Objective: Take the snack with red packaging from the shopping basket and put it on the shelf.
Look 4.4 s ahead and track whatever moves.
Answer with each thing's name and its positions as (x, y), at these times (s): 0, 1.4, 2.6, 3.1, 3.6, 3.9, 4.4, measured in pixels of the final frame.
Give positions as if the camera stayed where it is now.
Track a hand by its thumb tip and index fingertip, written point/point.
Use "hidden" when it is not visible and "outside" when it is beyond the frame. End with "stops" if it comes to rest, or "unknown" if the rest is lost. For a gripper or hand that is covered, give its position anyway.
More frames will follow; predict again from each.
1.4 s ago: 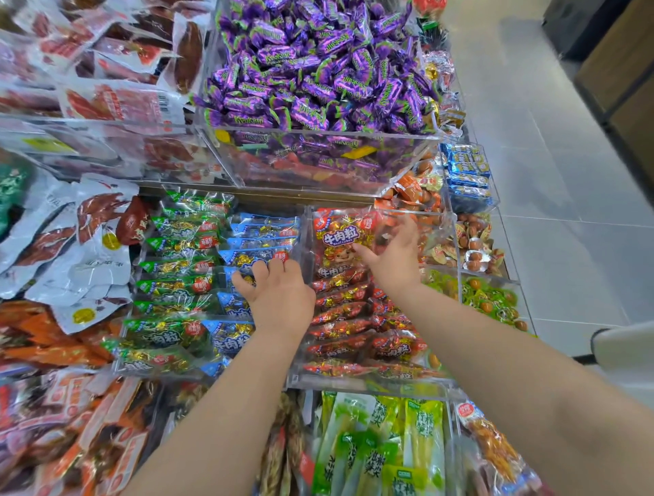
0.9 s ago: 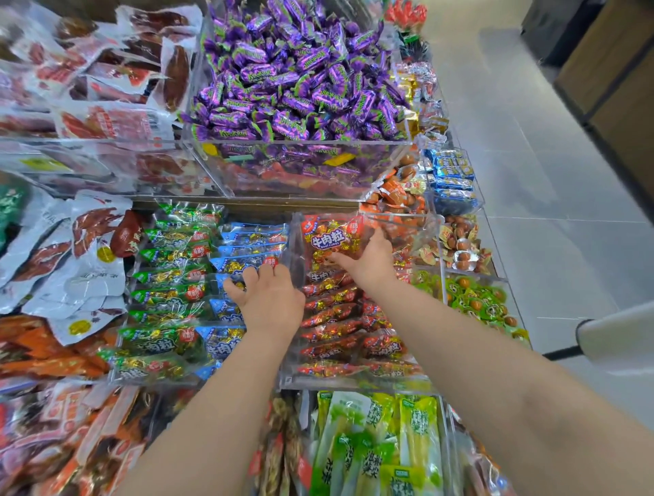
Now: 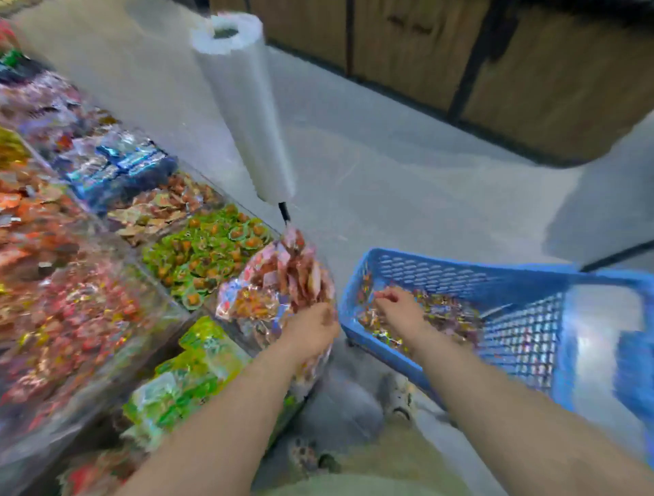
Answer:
red beef snack packet: hidden (402, 320) (392, 310) hidden hidden hidden hidden
red beef snack packet: hidden (441, 305) (429, 309) (384, 307) (378, 304) (370, 284) (189, 330)
red beef snack packet: hidden (399, 298) (399, 298) (401, 298) (405, 301) (423, 279) (260, 276)
red beef snack packet: hidden (438, 335) (452, 340) (452, 340) (452, 340) (452, 340) hidden
left hand: (332, 326)/(335, 324) (416, 326)/(407, 328) (390, 305)/(387, 304) (394, 292)/(376, 297) (383, 290)/(373, 293) (377, 267)/(356, 268) (183, 313)/(172, 320)
right hand: (379, 305)/(372, 303) (444, 327)/(445, 336) (435, 309)/(435, 309) (409, 297)/(423, 301) (407, 303)/(412, 302) (424, 282)/(427, 274) (257, 266)/(256, 260)

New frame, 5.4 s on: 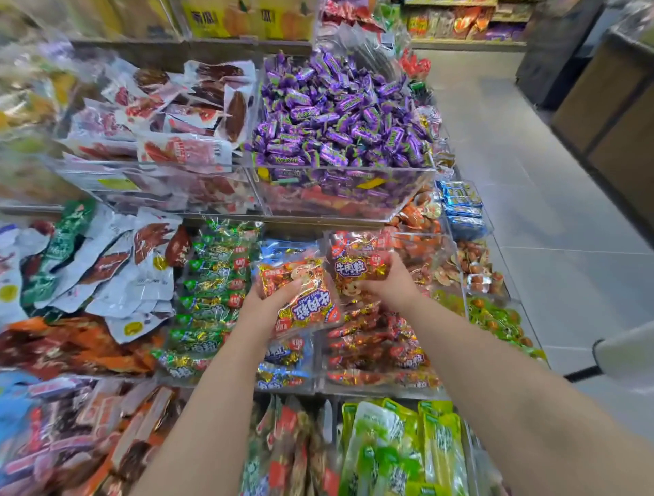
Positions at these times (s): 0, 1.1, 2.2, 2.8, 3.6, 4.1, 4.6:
red beef snack packet: hidden hidden (311, 298) (304, 301) (311, 302) (364, 311) (352, 319)
red beef snack packet: (299, 296) (314, 289) (413, 264) (363, 288) (361, 292) hidden hidden
left hand: (308, 278)/(287, 274) (324, 274)/(293, 266) (316, 284)/(277, 274) (305, 286)/(293, 291) (304, 273)/(287, 280) (345, 291)/(322, 286) (331, 267)/(370, 289)
right hand: (353, 283)/(377, 260) (378, 260)/(393, 257) (400, 275)/(429, 251) (367, 283)/(396, 248) (372, 296)/(397, 286) (374, 318)/(405, 268) (343, 353)/(336, 313)

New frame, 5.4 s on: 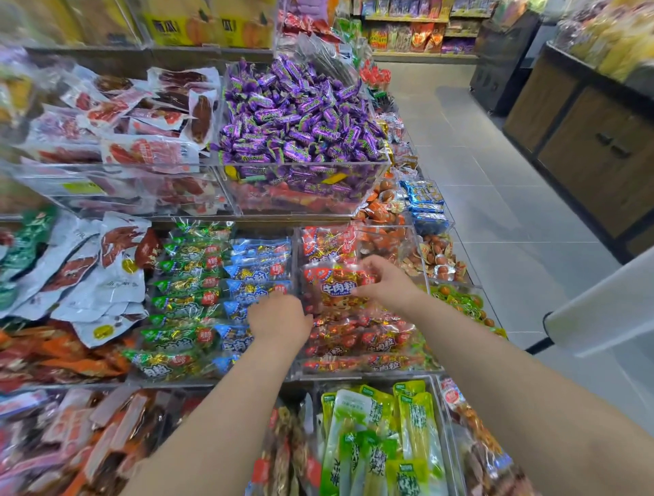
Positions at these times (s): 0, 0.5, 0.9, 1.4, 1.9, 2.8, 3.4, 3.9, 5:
red beef snack packet: (336, 286) (331, 289) (328, 287) (333, 284) (326, 275) (328, 278) (325, 281) (328, 272) (328, 272)
left hand: (309, 308)/(286, 310) (297, 314)/(283, 332) (300, 314)/(283, 332) (301, 313)/(283, 331) (300, 314)/(283, 329) (309, 305)/(282, 335) (299, 301)/(281, 327) (299, 303)/(280, 329) (299, 299)/(284, 311)
right hand: (349, 288)/(356, 272) (327, 308)/(350, 276) (333, 316)/(347, 255) (332, 299)/(352, 252) (319, 290)/(352, 231) (316, 294)/(366, 244) (319, 277)/(361, 251) (331, 287)/(374, 258) (333, 286)/(354, 281)

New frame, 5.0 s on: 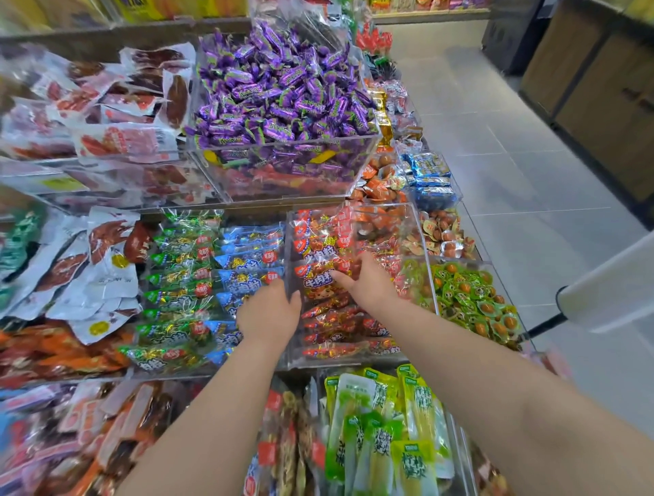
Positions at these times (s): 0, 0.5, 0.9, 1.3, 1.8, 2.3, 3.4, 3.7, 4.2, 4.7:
left hand: (294, 287)/(279, 299) (340, 313)/(335, 330) (537, 443)/(533, 454) outside outside outside outside outside outside outside
right hand: (330, 271)/(351, 264) (391, 296)/(394, 287) (607, 458)/(596, 452) outside outside outside outside outside outside outside

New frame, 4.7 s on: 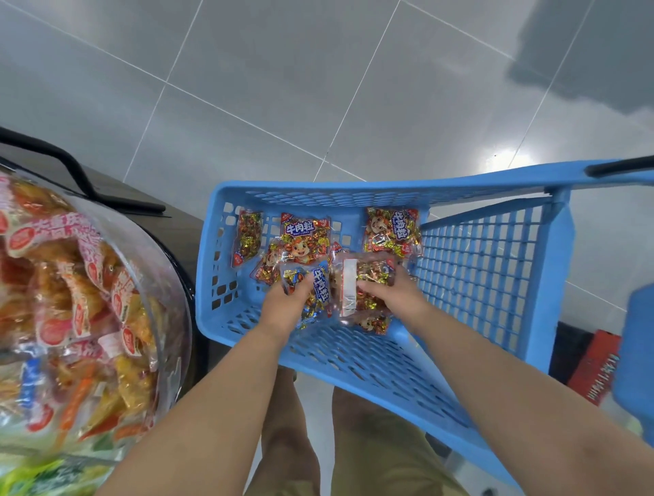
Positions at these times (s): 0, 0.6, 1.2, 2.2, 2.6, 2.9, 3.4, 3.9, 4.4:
red beef snack packet: (392, 231) (385, 236) (357, 254) hidden outside outside outside outside outside
red beef snack packet: (365, 286) (309, 289) (286, 291) hidden hidden hidden hidden hidden hidden
left hand: (309, 270)/(291, 280) (313, 284)/(299, 279) (288, 280)/(269, 279) unknown
right hand: (357, 280)/(380, 263) (391, 227)/(388, 239) (377, 245)/(372, 248) unknown

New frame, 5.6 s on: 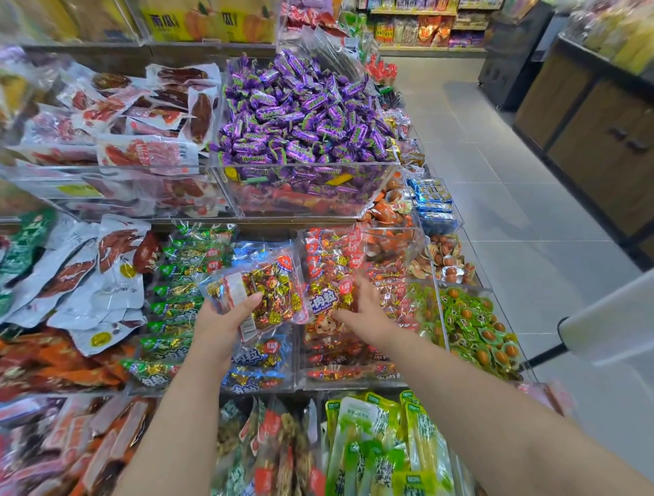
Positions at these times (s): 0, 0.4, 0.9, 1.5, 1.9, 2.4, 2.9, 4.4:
red beef snack packet: (329, 302) (336, 319) (331, 325) (332, 329) (332, 332) stops
red beef snack packet: (264, 292) (262, 294) (273, 286) (392, 289) (401, 314) (379, 299) (398, 246) (386, 257)
blue beef snack packet: (216, 290) (215, 291) (224, 281) (329, 288) (383, 309) (333, 294) (302, 273) (310, 265)
left hand: (258, 297)/(240, 290) (258, 296)/(241, 291) (270, 288)/(250, 281) (355, 283)/(323, 277) (412, 342)/(393, 293) (367, 311)/(333, 295) (303, 259)/(262, 270) (258, 394)/(254, 322)
right hand: (328, 311)/(348, 271) (326, 340)/(364, 277) (347, 301)/(370, 270) (398, 301)/(419, 266) (410, 292)/(409, 302) (378, 313)/(401, 296) (410, 251)/(412, 246) (318, 279)/(331, 255)

